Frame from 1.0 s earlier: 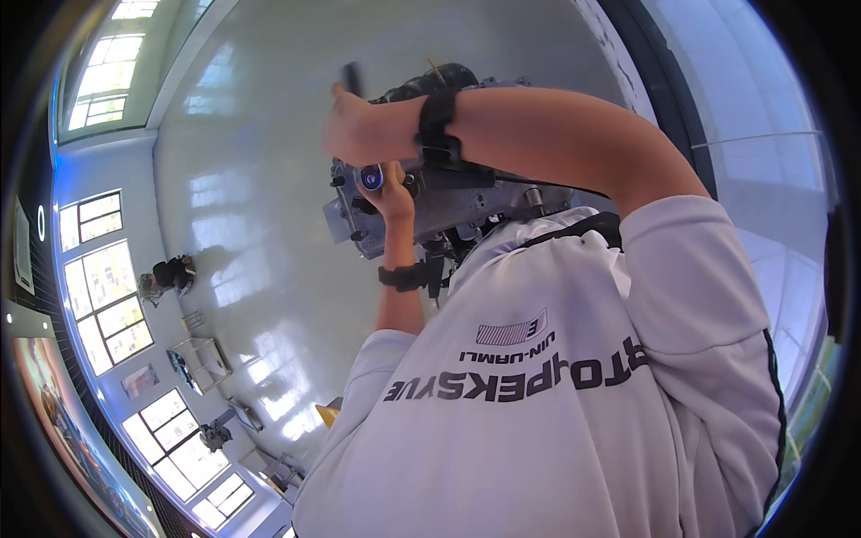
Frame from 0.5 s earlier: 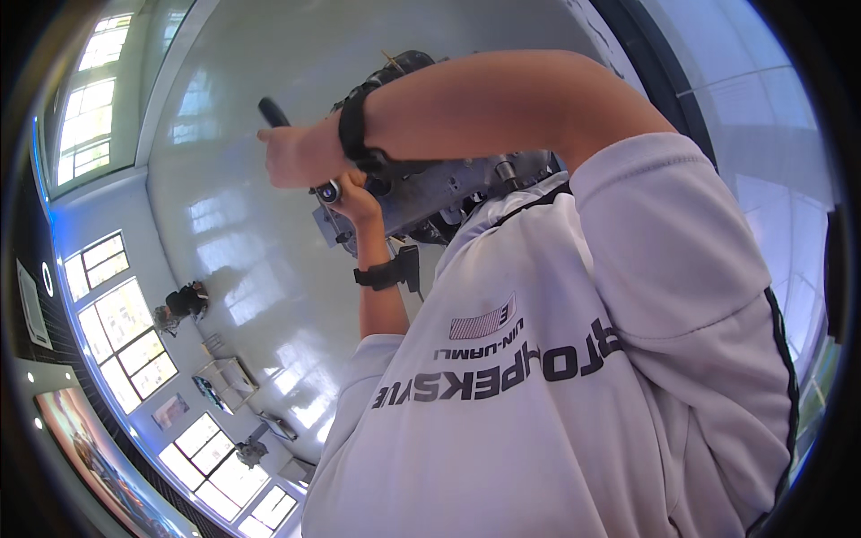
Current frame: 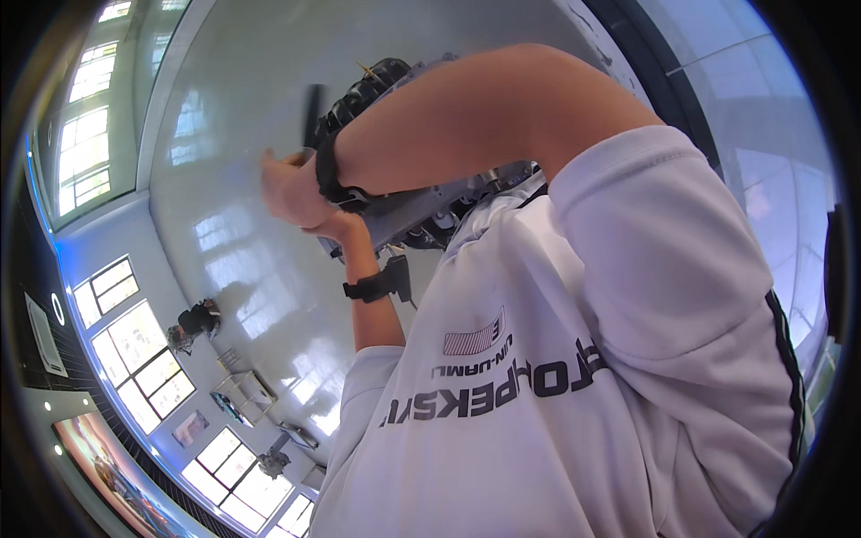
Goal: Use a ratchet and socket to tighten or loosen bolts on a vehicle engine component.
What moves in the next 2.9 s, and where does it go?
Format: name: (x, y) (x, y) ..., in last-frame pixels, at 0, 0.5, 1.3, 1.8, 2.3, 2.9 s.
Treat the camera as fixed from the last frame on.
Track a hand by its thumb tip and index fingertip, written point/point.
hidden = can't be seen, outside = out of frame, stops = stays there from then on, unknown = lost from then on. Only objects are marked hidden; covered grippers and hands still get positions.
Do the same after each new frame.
ratchet wrench with black handle and socket: (311, 145) (315, 141) (323, 134) (340, 174) (386, 216) (290, 159)
left hand: (312, 176)/(308, 174) (319, 165)/(318, 165) (321, 157)/(324, 166) (330, 152)/(333, 158) (321, 195)/(329, 180) (334, 175)/(336, 175)
right hand: (318, 193)/(303, 191) (334, 188)/(320, 185) (341, 170)/(327, 167) (368, 184)/(361, 180) (367, 205)/(356, 196) (324, 162)/(307, 160)

